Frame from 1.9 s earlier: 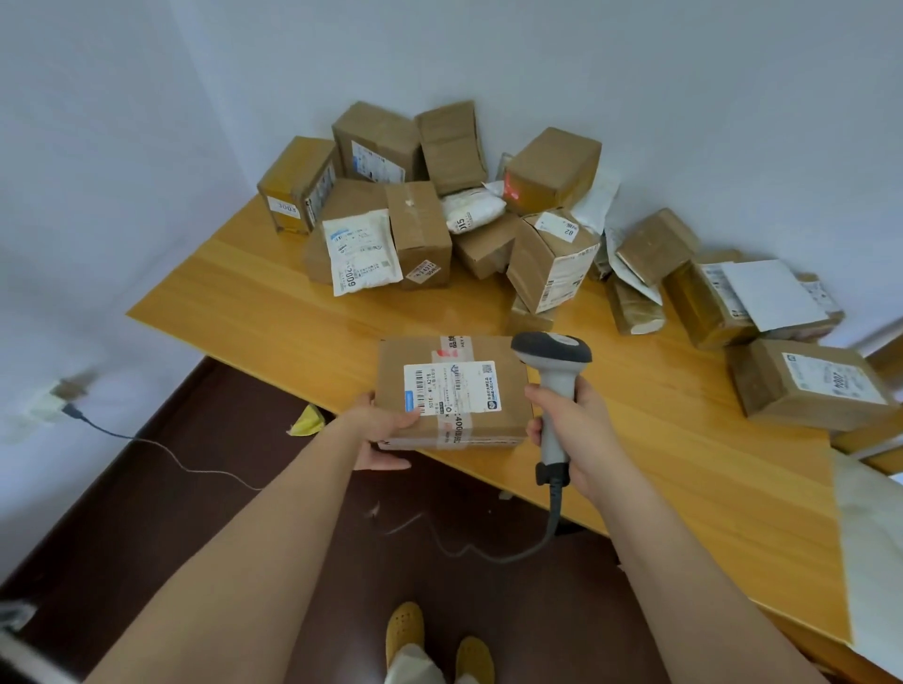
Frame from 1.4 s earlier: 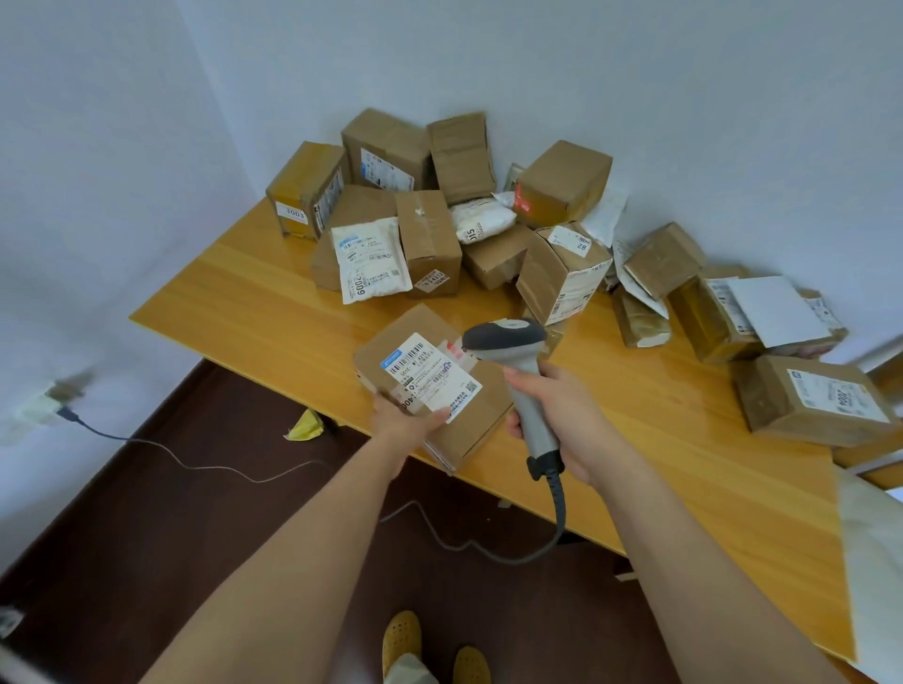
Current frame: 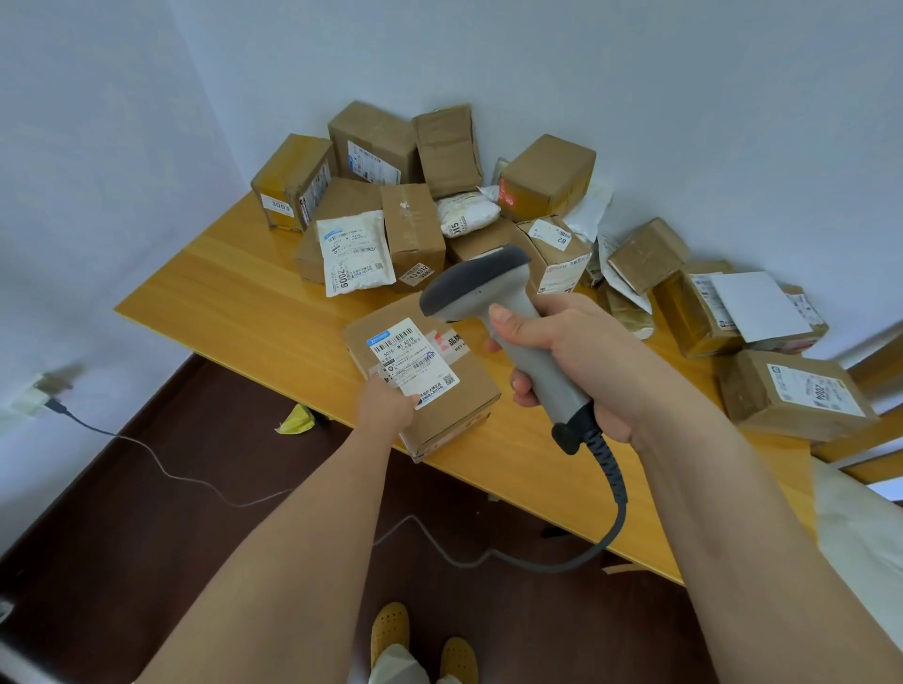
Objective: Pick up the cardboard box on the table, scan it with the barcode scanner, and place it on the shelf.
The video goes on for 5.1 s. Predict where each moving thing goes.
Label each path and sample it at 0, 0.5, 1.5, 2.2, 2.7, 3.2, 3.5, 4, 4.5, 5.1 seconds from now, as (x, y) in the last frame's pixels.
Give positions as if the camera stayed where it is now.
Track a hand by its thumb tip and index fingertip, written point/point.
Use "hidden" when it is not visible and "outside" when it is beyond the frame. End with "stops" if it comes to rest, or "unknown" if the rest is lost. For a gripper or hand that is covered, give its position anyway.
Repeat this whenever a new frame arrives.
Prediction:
gray corded barcode scanner: (511, 322) (486, 372) outside hidden hidden hidden hidden hidden hidden hidden
left hand: (416, 397)/(390, 380) (408, 406)/(399, 400) outside unknown
right hand: (482, 310)/(480, 328) (462, 390)/(471, 369) outside unknown

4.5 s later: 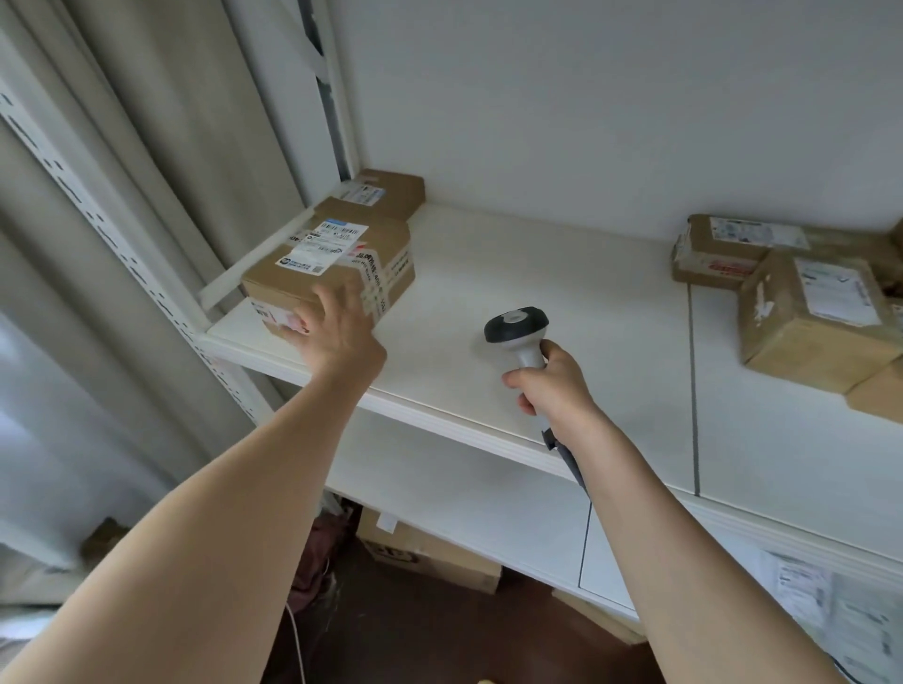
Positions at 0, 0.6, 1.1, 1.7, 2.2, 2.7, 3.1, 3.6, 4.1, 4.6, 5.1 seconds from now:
gray corded barcode scanner: (526, 351) (515, 345) (525, 336) (685, 401) outside hidden hidden outside hidden hidden hidden
flat cardboard box with printed tape and blue-cornered label: (330, 268) (295, 249) (282, 232) (331, 245) hidden hidden hidden hidden hidden hidden hidden
left hand: (362, 350)/(350, 284) (346, 322)/(312, 264) (350, 310)/(320, 274) (534, 342)/(533, 317) outside outside outside outside unknown
right hand: (513, 377)/(517, 351) (501, 367)/(504, 345) (509, 356)/(513, 338) (652, 420)/(663, 407) outside unknown

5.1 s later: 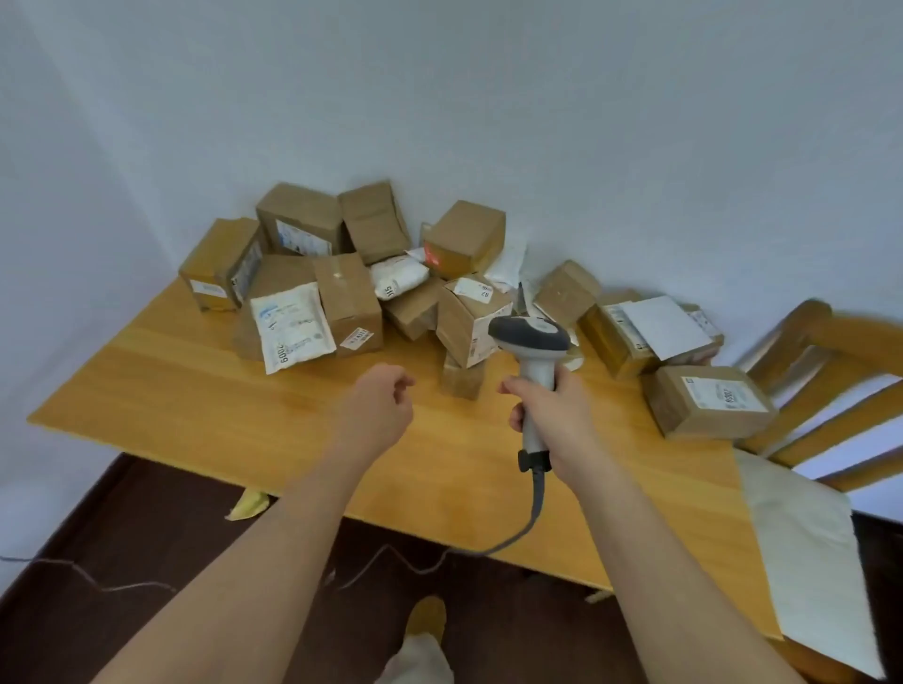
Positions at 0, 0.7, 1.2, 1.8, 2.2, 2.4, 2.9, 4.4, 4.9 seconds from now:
gray corded barcode scanner: (535, 367) (550, 330) (524, 320) (491, 348) (477, 350) (479, 346) (493, 340) (267, 567) hidden
small cardboard box with red-cornered white label: (471, 317) (475, 320) (421, 340) (406, 416) (422, 409) (421, 410) (421, 410) (155, 641) hidden
left hand: (399, 389)/(412, 378) (511, 295)/(463, 276) (390, 322)/(407, 336) (429, 401)/(385, 423) (418, 400)/(422, 421) (422, 405)/(421, 418) (425, 405)/(420, 419) outside/(162, 665) unknown
right hand: (504, 382)/(513, 371) (527, 340)/(534, 332) (503, 335)/(507, 327) (471, 349)/(476, 352) (467, 342)/(463, 358) (471, 338)/(468, 354) (484, 329)/(479, 345) (227, 636)/(205, 578) unknown

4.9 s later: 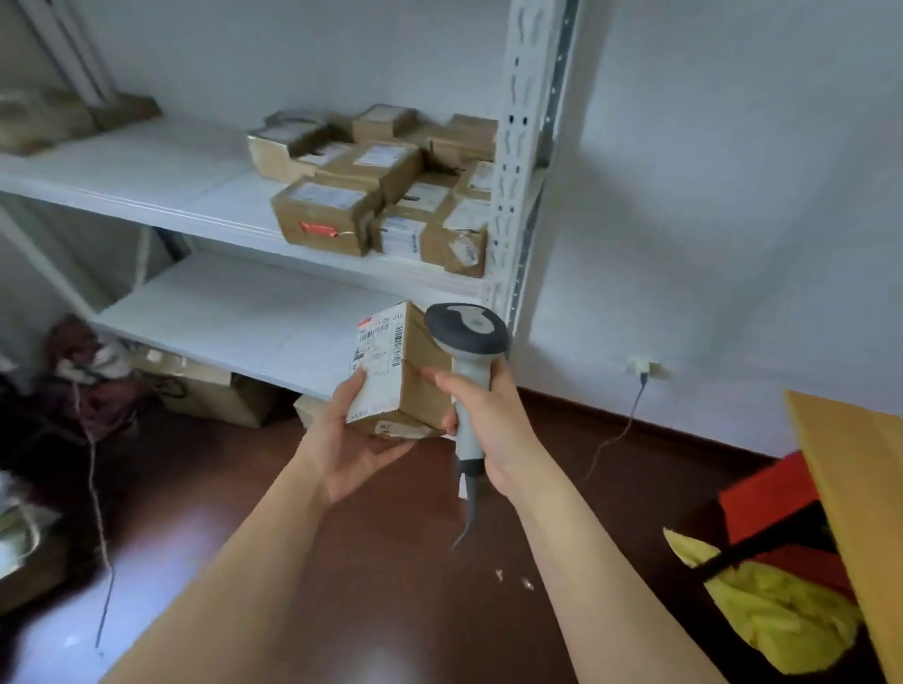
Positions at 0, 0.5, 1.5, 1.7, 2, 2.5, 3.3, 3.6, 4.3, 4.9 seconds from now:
gray corded barcode scanner: (470, 364) (271, 241) (227, 164) (254, 165) (267, 162) (263, 175) (261, 179) (305, 226) outside outside
small cardboard box with red-cornered white label: (397, 369) (206, 256) (207, 176) (252, 181) (275, 186) (309, 174) (271, 155) (271, 155) hidden hidden
left hand: (369, 374)/(397, 379) (176, 249)/(203, 266) (185, 155)/(195, 176) (228, 155)/(234, 175) (262, 166)/(250, 165) (284, 156)/(284, 171) (250, 135)/(252, 146) (316, 146)/(301, 161) (751, 426)/(705, 442) outside
right hand: (433, 374)/(448, 353) (239, 251)/(256, 241) (211, 171)/(219, 165) (238, 167)/(251, 165) (250, 168)/(263, 164) (244, 179)/(264, 174) (241, 183)/(256, 182) (288, 227)/(305, 224) (760, 619)/(815, 636) outside

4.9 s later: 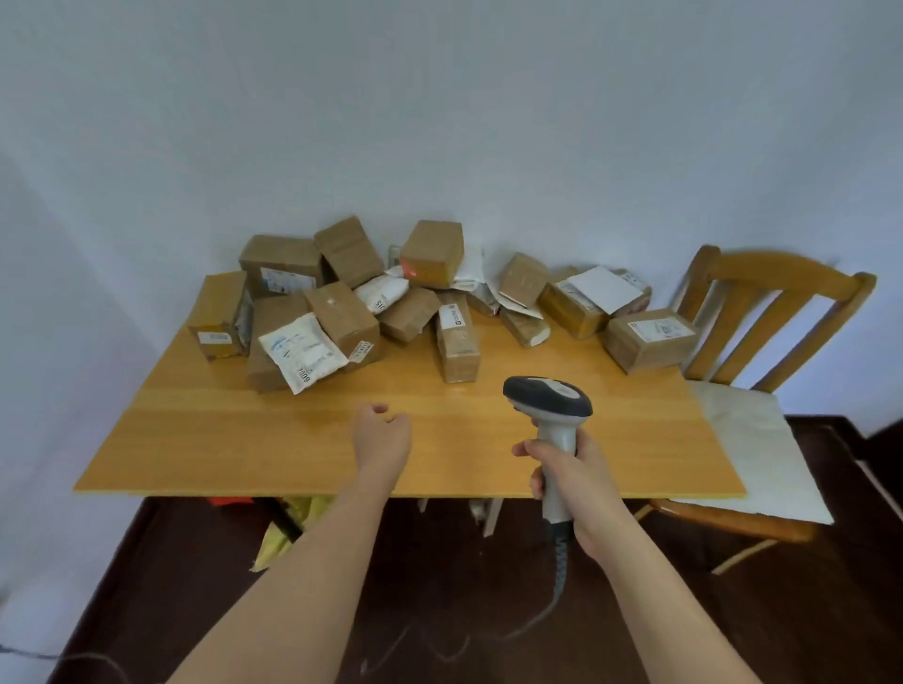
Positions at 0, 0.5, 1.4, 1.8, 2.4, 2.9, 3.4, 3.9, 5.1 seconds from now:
gray corded barcode scanner: (555, 429) (538, 310) (512, 309) (513, 325) (508, 331) (508, 345) (454, 338) (431, 321) (451, 300)
long narrow cardboard box: (456, 336) (456, 336) (453, 358) (459, 364) (447, 403) (429, 417) (380, 410) (388, 403) (391, 406)
left hand: (397, 416)/(384, 406) (464, 335)/(423, 332) (441, 398)/(426, 356) (456, 404)/(431, 360) (388, 398)/(388, 351) (457, 409)/(386, 393) (424, 441)/(353, 449) (388, 461)/(340, 428) (390, 464)/(346, 430)
right hand: (525, 443)/(529, 422) (519, 318)/(524, 310) (498, 318)/(499, 311) (499, 331)/(501, 325) (495, 337)/(495, 331) (495, 350)/(495, 348) (445, 336)/(443, 342) (426, 312)/(426, 331) (446, 289)/(443, 310)

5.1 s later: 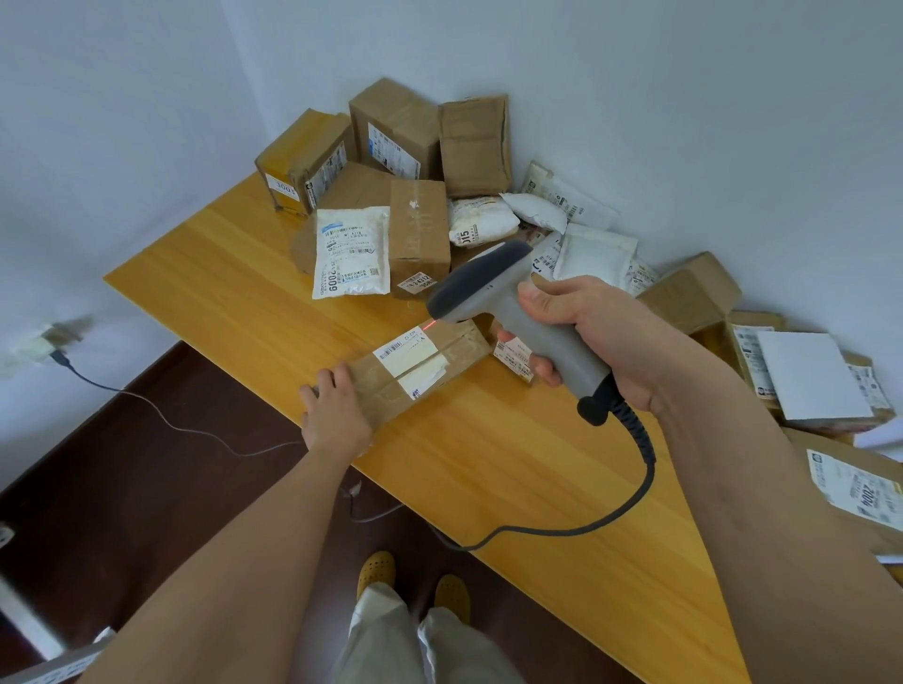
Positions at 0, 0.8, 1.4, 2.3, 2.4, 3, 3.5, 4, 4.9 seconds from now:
gray corded barcode scanner: (511, 306) (343, 500) hidden hidden hidden hidden hidden hidden hidden
long narrow cardboard box: (412, 367) (228, 523) hidden hidden hidden hidden hidden hidden hidden
left hand: (365, 436)/(341, 370) (272, 571)/(175, 519) unknown
right hand: (507, 286)/(492, 312) (287, 529)/(287, 492) unknown

